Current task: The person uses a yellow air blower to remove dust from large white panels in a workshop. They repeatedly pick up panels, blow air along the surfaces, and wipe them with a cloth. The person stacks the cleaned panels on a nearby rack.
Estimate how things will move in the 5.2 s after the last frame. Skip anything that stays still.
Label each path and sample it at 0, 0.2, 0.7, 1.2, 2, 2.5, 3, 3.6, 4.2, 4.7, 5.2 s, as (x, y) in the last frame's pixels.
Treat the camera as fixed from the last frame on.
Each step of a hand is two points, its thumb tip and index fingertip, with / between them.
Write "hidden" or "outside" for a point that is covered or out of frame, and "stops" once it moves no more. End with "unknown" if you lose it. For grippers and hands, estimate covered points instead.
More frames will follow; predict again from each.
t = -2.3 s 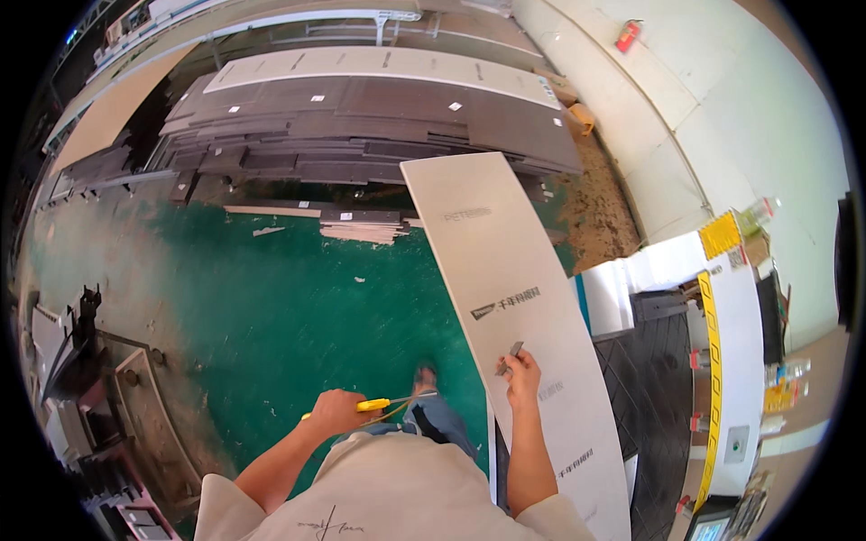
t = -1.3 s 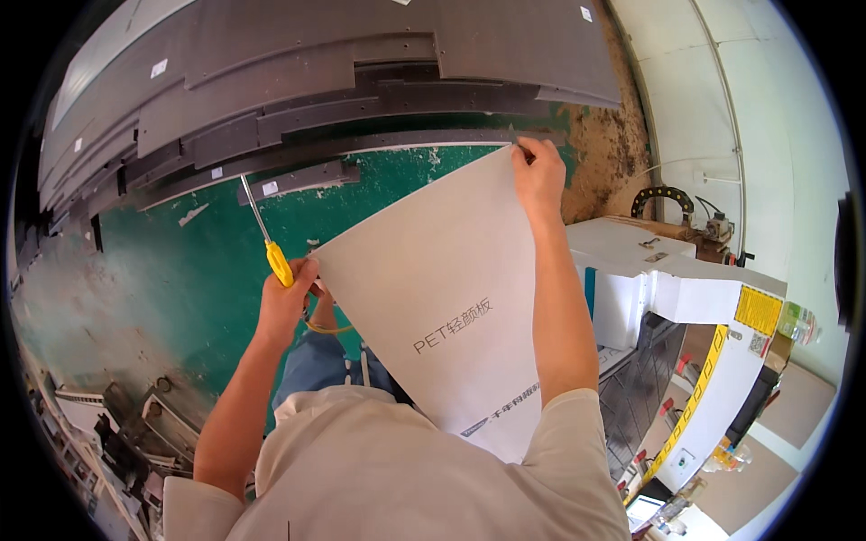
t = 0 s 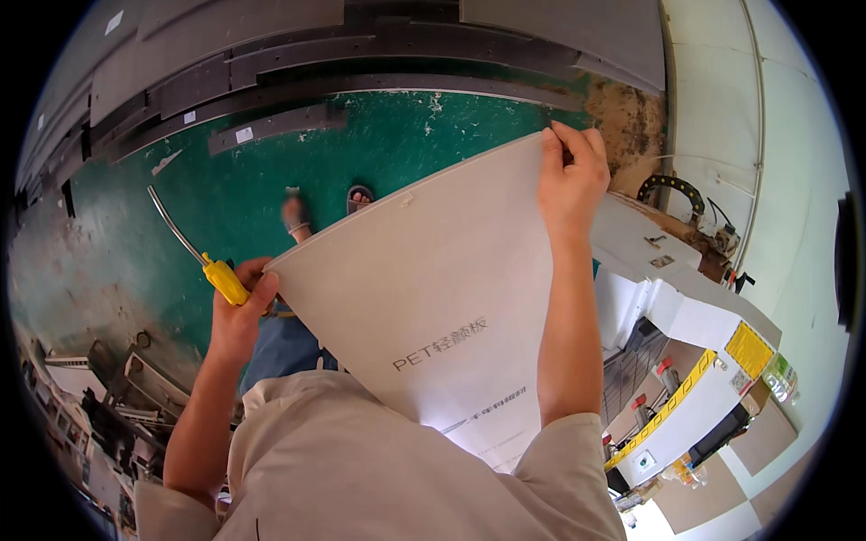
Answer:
yellow air blow gun with hose: (225, 281) (224, 284) (226, 284) (230, 294) (252, 306) (217, 312) (236, 285) (204, 281) (196, 298) (179, 317) (219, 379)
small metal scraper blade: (547, 119) (535, 124) (504, 139) (516, 137) (249, 273) (224, 310) (436, 144) (549, 136) (275, 266) (263, 267) (325, 369)
left hand: (271, 276)/(275, 265) (273, 277)/(277, 268) (276, 277)/(280, 265) (281, 291)/(291, 271) (295, 319)/(309, 292) (253, 302)/(250, 281) (287, 274)/(283, 250) (248, 262)/(257, 262) (218, 290)/(212, 272) (202, 309)/(206, 301) (237, 363)/(239, 357)
right hand: (549, 135)/(551, 128) (491, 166)/(491, 154) (496, 164)/(496, 146) (503, 164)/(502, 157) (274, 280)/(269, 278) (251, 324)/(241, 314) (444, 171)/(449, 162) (553, 147)/(560, 140) (285, 286)/(279, 278) (294, 267)/(270, 263) (348, 356)/(329, 356)

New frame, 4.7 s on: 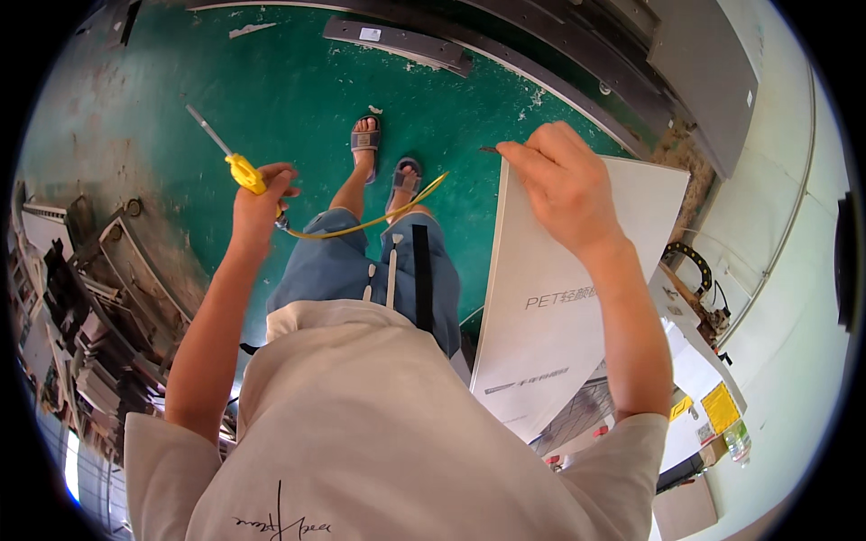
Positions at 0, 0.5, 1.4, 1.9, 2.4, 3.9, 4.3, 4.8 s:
yellow air blow gun with hose: (245, 173) (256, 267) (300, 314) (299, 322) (306, 333) (315, 383) (321, 384) (341, 405)
small metal scraper blade: (489, 149) (471, 284) (468, 309) (487, 197) (463, 385) hidden (470, 386) (454, 439)
left hand: (285, 175)/(289, 169) (290, 255)/(292, 249) (326, 305)/(326, 300) (327, 314)/(327, 308) (331, 330)/(332, 324) (336, 376)/(335, 369) (342, 380)/(341, 374) (359, 400)/(359, 394)
right hand: (526, 166)/(513, 150) (503, 277)/(491, 270) (497, 310)/(487, 303) (514, 213)/(503, 205) (486, 381)/(476, 378) (502, 337)/(502, 330) (484, 391)/(479, 390) (469, 439)/(462, 439)

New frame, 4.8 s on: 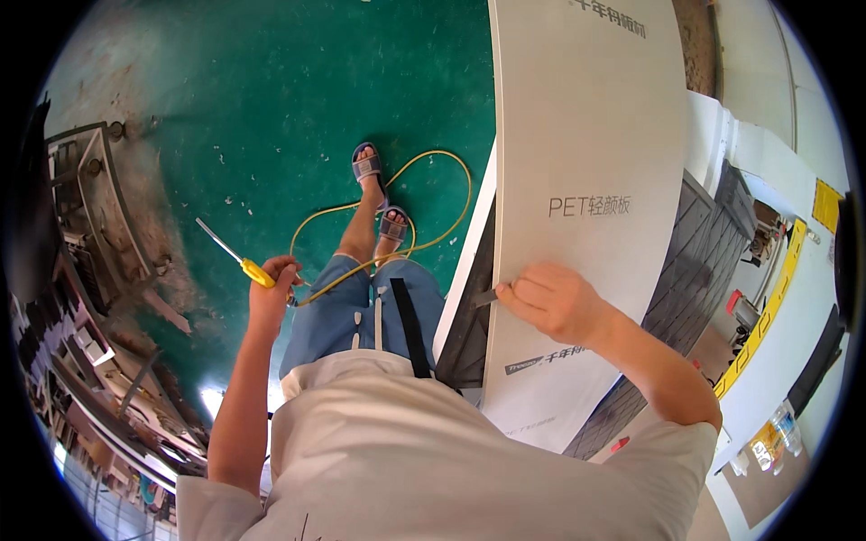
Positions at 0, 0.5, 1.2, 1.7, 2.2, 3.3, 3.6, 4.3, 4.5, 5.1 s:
yellow air blow gun with hose: (257, 273) (289, 361) (299, 364) (313, 402) (308, 415) (337, 450) (324, 450) (379, 448) (395, 450) (447, 467)
small metal scraper blade: (484, 298) (478, 313) (471, 332) (470, 433) hidden hidden hidden (459, 494) (462, 493) (484, 486)
left hand: (290, 267)/(293, 260) (312, 347)/(312, 340) (321, 367)/(319, 359) (327, 404)/(325, 399) (325, 415)/(321, 407) (349, 453)/(347, 447) (337, 453)/(334, 447) (387, 451)/(384, 445) (409, 449)/(406, 442) (472, 470)/(470, 456)
right hand: (520, 295)/(505, 286) outside (506, 336)/(494, 335) (492, 431)/(481, 429) (503, 361)/(505, 356) (490, 452)/(486, 451) (482, 451)/(482, 448) (470, 494)/(468, 495) (470, 493)/(469, 494) (481, 489)/(483, 488)

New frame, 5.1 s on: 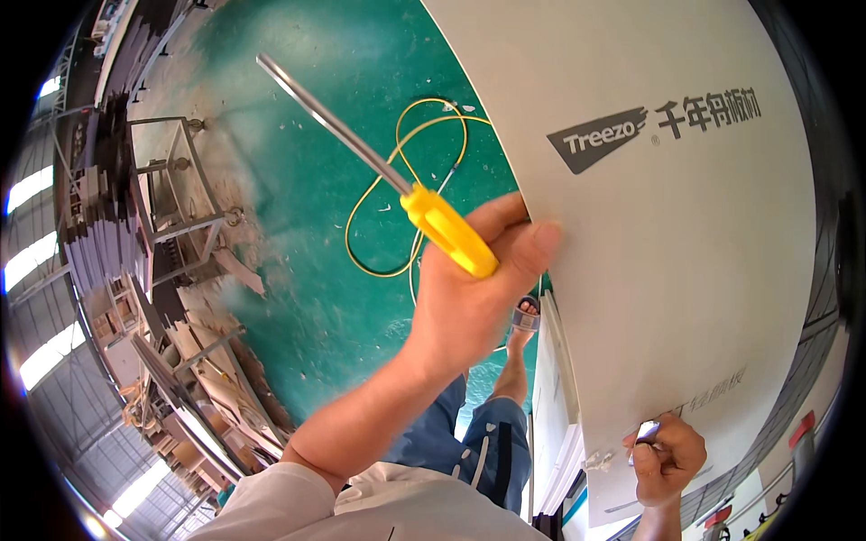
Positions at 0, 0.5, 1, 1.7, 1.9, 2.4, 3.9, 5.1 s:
yellow air blow gun with hose: (448, 231) (476, 284) (384, 74) (440, 372) (349, 348) (422, 430) (418, 427) (530, 500)
small metal scraper blade: (647, 433) (659, 427) (663, 425) (484, 133) (524, 243) (576, 496) (584, 480) (748, 438)
left hand: (557, 232)/(547, 209) (562, 287)/(542, 201) (469, 62)/(493, 71) (468, 378)/(470, 362) (381, 353)/(381, 340) (439, 431)/(437, 422) (437, 437)/(435, 426) (544, 505)/(543, 498)
right hand: (638, 447)/(644, 441) (652, 442)/(657, 432) (657, 438)/(660, 430) (552, 173)/(542, 158) (578, 267)/(569, 258) (603, 493)/(594, 493) (603, 490)/(601, 490) (744, 452)/(748, 444)

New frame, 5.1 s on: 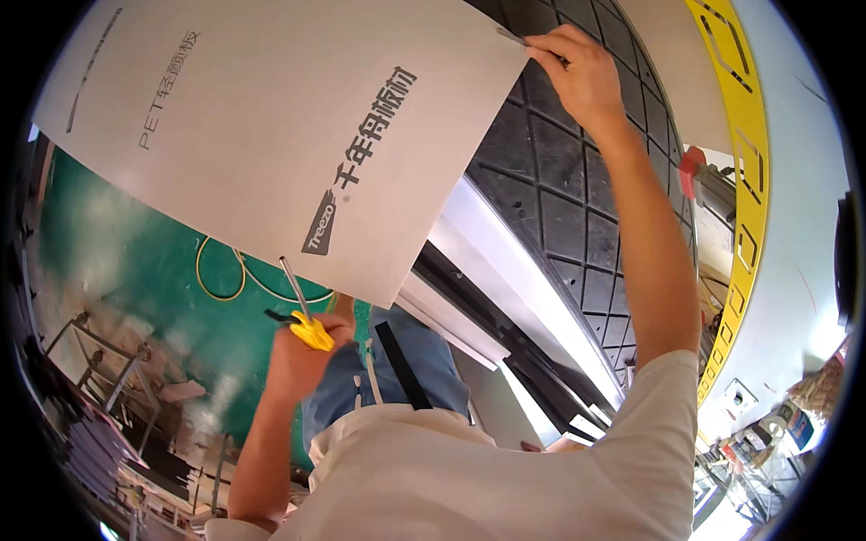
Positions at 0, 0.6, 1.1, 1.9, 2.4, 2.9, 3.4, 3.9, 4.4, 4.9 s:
yellow air blow gun with hose: (311, 331) (226, 261) (231, 254) (235, 246) (232, 263) (112, 293) (59, 150) (60, 106) (70, 96) (71, 87)
small metal scraper blade: (511, 37) (490, 75) (513, 38) (446, 176) (362, 248) (435, 87) outside (488, 27) (541, 78) (550, 76)
left hand: (344, 330)/(339, 324) (270, 247)/(271, 243) (276, 247)/(273, 247) (281, 244)/(280, 254) (251, 275)/(246, 267) (118, 297)/(111, 287) (61, 159)/(59, 156) (61, 114)/(60, 124) (71, 111)/(70, 117) (75, 96)/(78, 108)
right hand: (536, 49)/(533, 43) (507, 102)/(504, 94) (530, 61)/(532, 56) (456, 210)/(451, 205) (371, 276)/(378, 264) (411, 89)/(408, 87) (389, 12)/(395, 10) (505, 41)/(511, 44) (537, 80)/(546, 86) (548, 80)/(555, 83)

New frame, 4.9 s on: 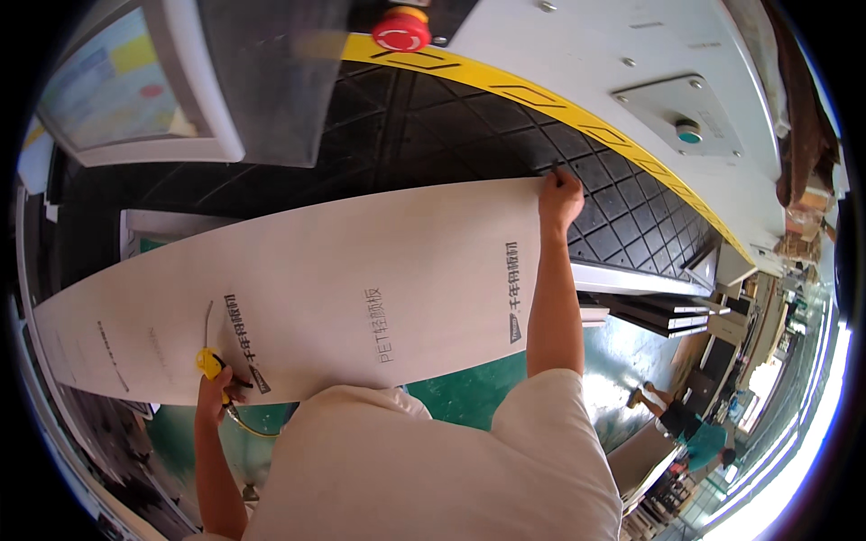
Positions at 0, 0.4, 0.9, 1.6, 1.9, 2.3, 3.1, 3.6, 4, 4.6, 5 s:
yellow air blow gun with hose: (210, 364) (211, 362) (207, 358) (208, 359) (217, 372) (166, 386) (122, 398) (109, 398) (99, 394) (84, 388) (78, 387)
small metal scraper blade: (552, 169) (538, 174) (537, 177) (506, 172) (414, 181) (231, 208) (315, 198) (111, 258) (340, 207) (93, 269) (105, 261)
left hand: (227, 367)/(232, 371) (229, 368)/(234, 373) (223, 363)/(233, 371) (226, 365)/(233, 371) (233, 379)/(237, 380) (181, 393)/(184, 396) (131, 401)/(135, 407) (118, 402)/(120, 407) (106, 398)/(109, 403) (89, 393)/(91, 393) (82, 390)/(84, 391)
right hand: (553, 174)/(556, 170) (533, 177)/(533, 171) (526, 178)/(528, 175) (508, 177)/(508, 171) (416, 187)/(415, 179) (243, 214)/(241, 217) (316, 199)/(317, 198) (116, 261)/(117, 264) (332, 212)/(346, 209) (94, 271)/(93, 271) (67, 281)/(67, 280)

